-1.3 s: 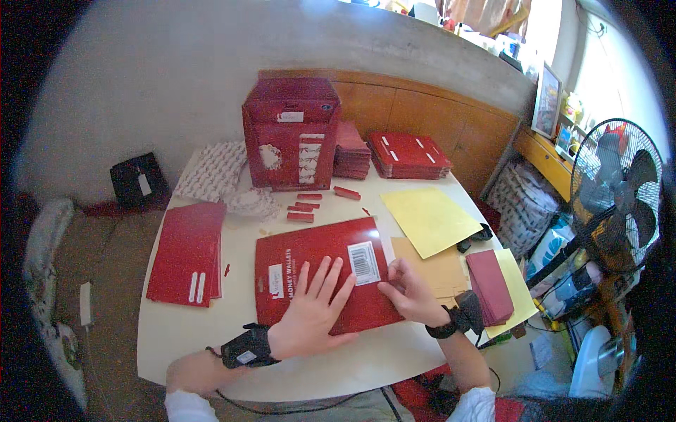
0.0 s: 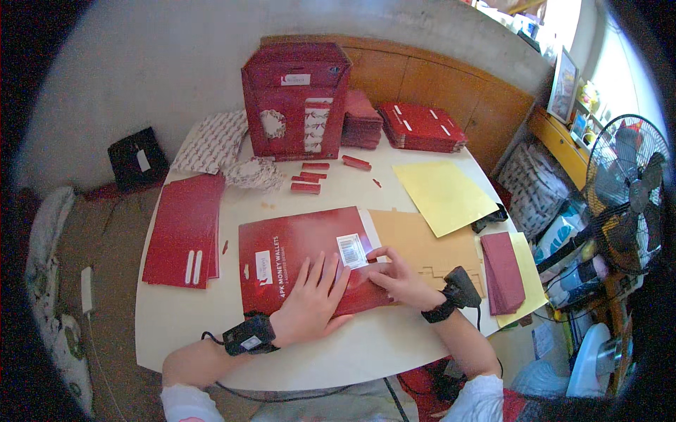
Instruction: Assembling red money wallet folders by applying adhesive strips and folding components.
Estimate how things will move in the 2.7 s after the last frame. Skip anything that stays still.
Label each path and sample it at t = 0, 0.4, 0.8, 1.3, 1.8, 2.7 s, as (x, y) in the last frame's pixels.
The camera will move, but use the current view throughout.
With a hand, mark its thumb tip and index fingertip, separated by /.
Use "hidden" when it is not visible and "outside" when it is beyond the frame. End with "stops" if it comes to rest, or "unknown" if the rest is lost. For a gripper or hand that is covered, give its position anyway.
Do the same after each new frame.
red money wallet folder with barcode: (311, 262) (312, 258) (309, 250) (306, 245) (305, 250) (298, 257)
left hand: (350, 316)/(344, 269) (350, 315)/(345, 267) (341, 306)/(341, 258) (336, 298)/(341, 253) (352, 301)/(357, 265) (345, 298)/(351, 277)
right hand: (368, 272)/(366, 257) (373, 272)/(371, 246) (367, 301)/(384, 245) (366, 302)/(371, 288) (360, 306)/(365, 298) (373, 299)/(367, 292)

